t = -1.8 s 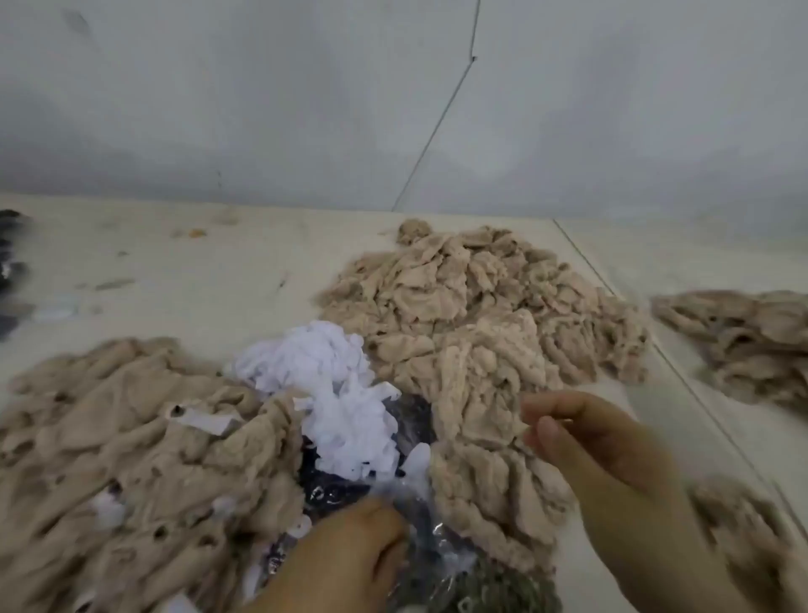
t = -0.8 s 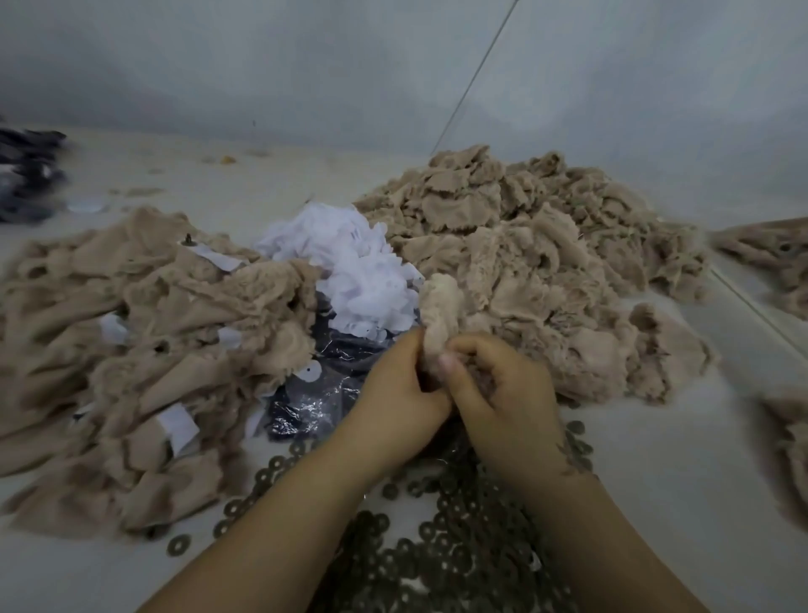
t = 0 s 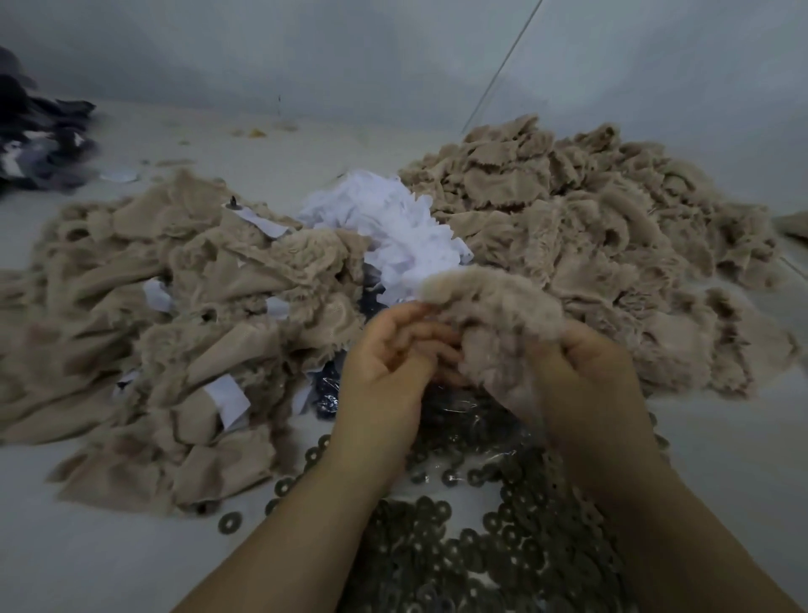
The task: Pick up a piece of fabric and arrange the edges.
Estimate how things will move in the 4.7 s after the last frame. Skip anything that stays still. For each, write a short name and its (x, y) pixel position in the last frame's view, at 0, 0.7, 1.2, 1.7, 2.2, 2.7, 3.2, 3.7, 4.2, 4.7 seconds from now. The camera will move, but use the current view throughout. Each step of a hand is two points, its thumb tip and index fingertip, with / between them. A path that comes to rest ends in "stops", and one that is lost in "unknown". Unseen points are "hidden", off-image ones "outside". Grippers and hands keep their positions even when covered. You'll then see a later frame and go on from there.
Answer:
beige plush fabric piece: (496, 331) (468, 385) (456, 394) (446, 376) (441, 380) (439, 384) (442, 391) (439, 384) (456, 370) (455, 376)
left hand: (433, 347)/(437, 307) (417, 331)/(425, 321) (457, 338)/(436, 347) (444, 332)/(420, 344) (424, 327)/(420, 343) (421, 323)/(426, 352) (439, 332)/(432, 354) (434, 332)/(433, 344) (429, 326)/(431, 337) (429, 328)/(431, 337)
right hand: (521, 330)/(502, 357) (512, 324)/(450, 329) (472, 336)/(428, 349) (447, 326)/(413, 338) (456, 328)/(418, 338) (469, 318)/(428, 325) (438, 338)/(406, 333) (442, 342)/(411, 351) (527, 338)/(516, 343) (494, 354)/(487, 303)

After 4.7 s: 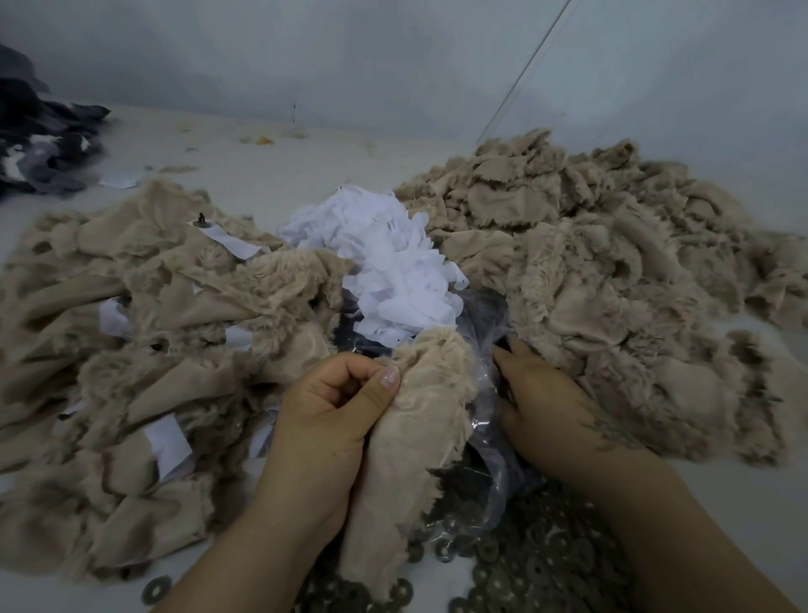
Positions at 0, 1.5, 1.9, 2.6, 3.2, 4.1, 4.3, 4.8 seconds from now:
beige plush fabric piece: (410, 449) (414, 453) (409, 448) (421, 442) (420, 450) (406, 459) (406, 460) (429, 459)
small black fastener stud: hidden (492, 388) hidden hidden hidden hidden hidden (413, 397)
left hand: (396, 377)/(398, 387) (400, 380)/(405, 391) (399, 379)/(405, 384) (402, 382)/(400, 388) (408, 387)/(403, 398) (378, 380)/(388, 399) (380, 381)/(387, 401) (391, 386)/(390, 379)
right hand: (483, 395)/(479, 337) (503, 378)/(468, 387) (429, 411)/(420, 399) (403, 393)/(399, 381) (432, 365)/(468, 418) (407, 393)/(408, 376) (405, 391)/(421, 391) (415, 392)/(413, 370)

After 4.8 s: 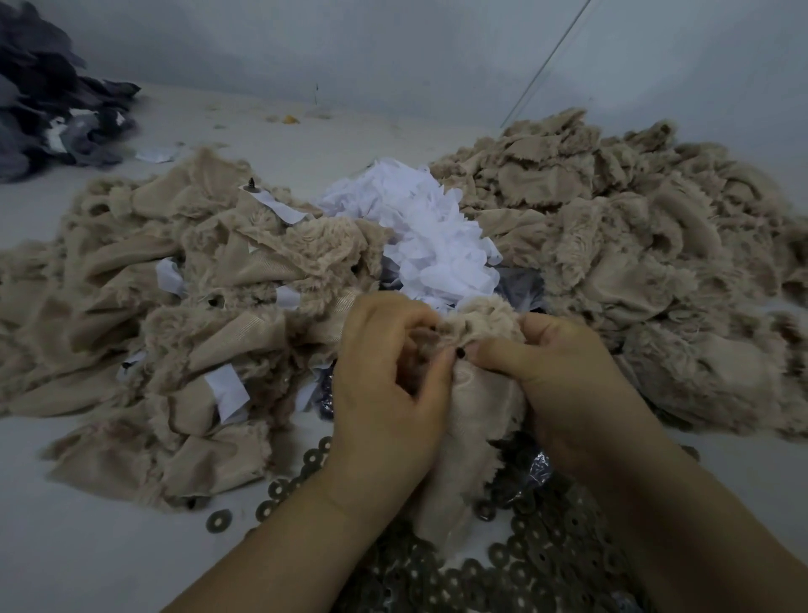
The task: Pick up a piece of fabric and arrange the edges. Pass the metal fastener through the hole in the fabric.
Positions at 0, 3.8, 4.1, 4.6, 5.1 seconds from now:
beige plush fabric piece: (475, 411) (508, 441) (491, 439) (486, 430) (488, 427)
small black fastener stud: (460, 353) hidden (494, 361) stops
left hand: (439, 341)/(441, 332) (498, 389)/(515, 383) (483, 369)/(497, 362) (474, 363)/(479, 359) (469, 360)/(468, 346)
right hand: (459, 350)/(457, 329) (566, 361)/(588, 381) (505, 349)/(488, 342) (490, 352)/(471, 343) (497, 362)/(459, 359)

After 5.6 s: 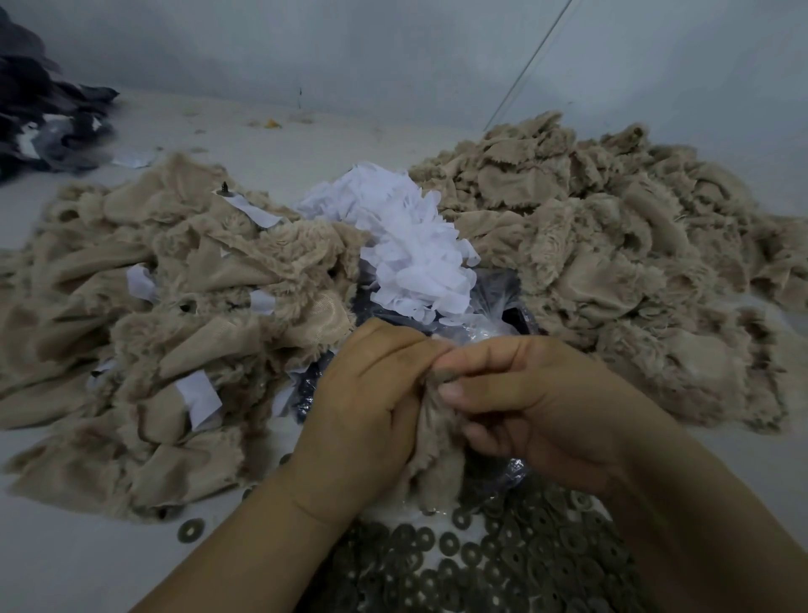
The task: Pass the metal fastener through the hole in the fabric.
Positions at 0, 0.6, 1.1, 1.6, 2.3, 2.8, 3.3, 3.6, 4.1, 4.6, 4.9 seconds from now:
beige plush fabric piece: (437, 442) (450, 442) (452, 450) (452, 451) (463, 431) (471, 447) (470, 414) (474, 402) (450, 400) (448, 400) (458, 395)
small black fastener stud: hidden hidden hidden hidden hidden hidden (465, 354) hidden hidden hidden (425, 385)
metal washer: (443, 375) hidden hidden hidden hidden hidden (468, 363) hidden hidden hidden (428, 387)
left hand: (422, 349)/(436, 331) (431, 359)/(431, 336) (432, 366)/(424, 382) (433, 368)/(425, 385) (430, 372)/(435, 391) (431, 392)/(453, 385) (450, 355)/(449, 347) (435, 362)/(444, 356) (462, 357)/(432, 367) (445, 346)/(431, 374) (410, 336)/(403, 381)
right hand: (454, 400)/(438, 380) (450, 353)/(431, 366) (433, 361)/(428, 374) (432, 357)/(423, 379) (437, 358)/(445, 381) (448, 349)/(438, 369) (479, 323)/(476, 353) (456, 328)/(436, 366) (466, 336)/(465, 327) (453, 343)/(460, 323) (456, 337)/(424, 347)

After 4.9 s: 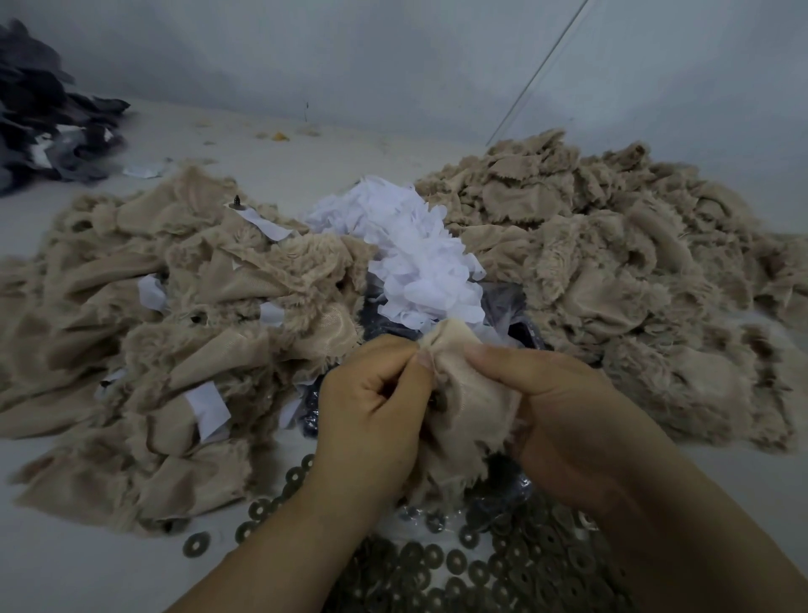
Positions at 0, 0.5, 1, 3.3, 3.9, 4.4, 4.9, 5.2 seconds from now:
beige plush fabric piece: (467, 411) (456, 420) (460, 426) (454, 410) (465, 415) (456, 419) stops
small black fastener stud: (434, 401) hidden hidden (431, 394) (445, 410) stops
metal washer: (437, 402) hidden hidden (433, 391) (445, 408) stops
left hand: (420, 351)/(412, 396) (425, 347)/(429, 385) (425, 343)/(436, 376) (417, 346)/(423, 364) (444, 359)/(441, 377) (444, 365)/(438, 383) (443, 363)/(447, 378) (436, 363)/(442, 383)
right hand: (466, 353)/(433, 362) (451, 361)/(424, 352) (441, 365)/(401, 370) (491, 387)/(474, 397) (447, 373)/(452, 382) (464, 343)/(477, 406) (458, 365)/(442, 351) (460, 364)/(443, 350)

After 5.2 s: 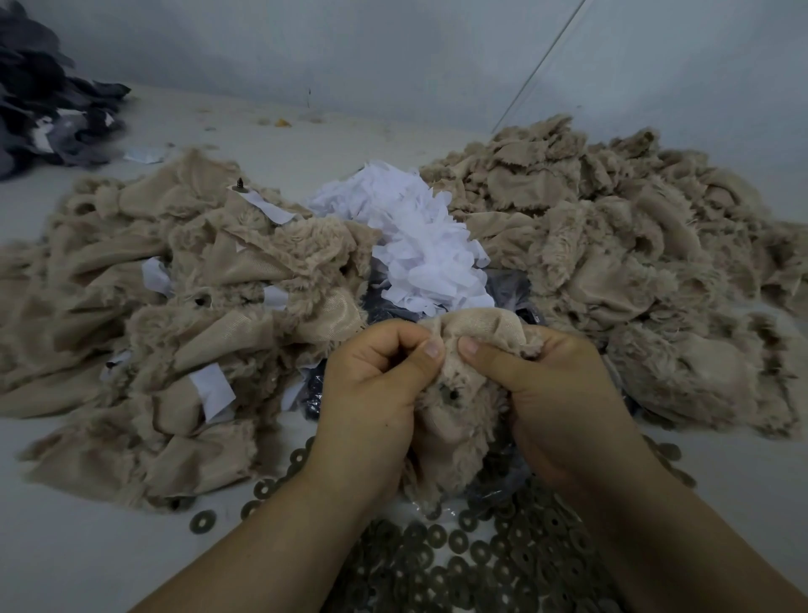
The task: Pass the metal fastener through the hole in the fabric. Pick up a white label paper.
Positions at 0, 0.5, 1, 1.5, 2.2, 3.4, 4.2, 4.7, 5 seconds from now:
beige plush fabric piece: (460, 404) (457, 403) (464, 400) (459, 407) (452, 417) (447, 452) (454, 457) (448, 444) (466, 430)
small black fastener stud: (453, 394) (447, 395) (450, 405) (453, 413) (456, 415) hidden hidden hidden hidden
metal washer: (452, 393) (445, 394) (449, 403) (453, 410) (456, 414) hidden hidden hidden hidden
small black fastener stud: hidden hidden (447, 358) (462, 369) (461, 372) hidden hidden hidden hidden
white label paper: hidden hidden hidden hidden (463, 314) (456, 381) (444, 424) (398, 363) (426, 416)
left hand: (441, 345)/(447, 364) (431, 341)/(438, 366) (430, 343)/(430, 371) (435, 322)/(454, 315) (447, 317)/(433, 327) (449, 413)/(461, 370) (417, 404)/(464, 391) (447, 355)/(443, 373) (458, 378)/(443, 417)
right hand: (465, 346)/(448, 332) (454, 345)/(453, 336) (455, 351)/(446, 340) (465, 366)/(462, 338) (459, 358)/(487, 299) (444, 376)/(437, 357) (445, 375)/(444, 367) (449, 371)/(444, 350) (456, 361)/(458, 336)

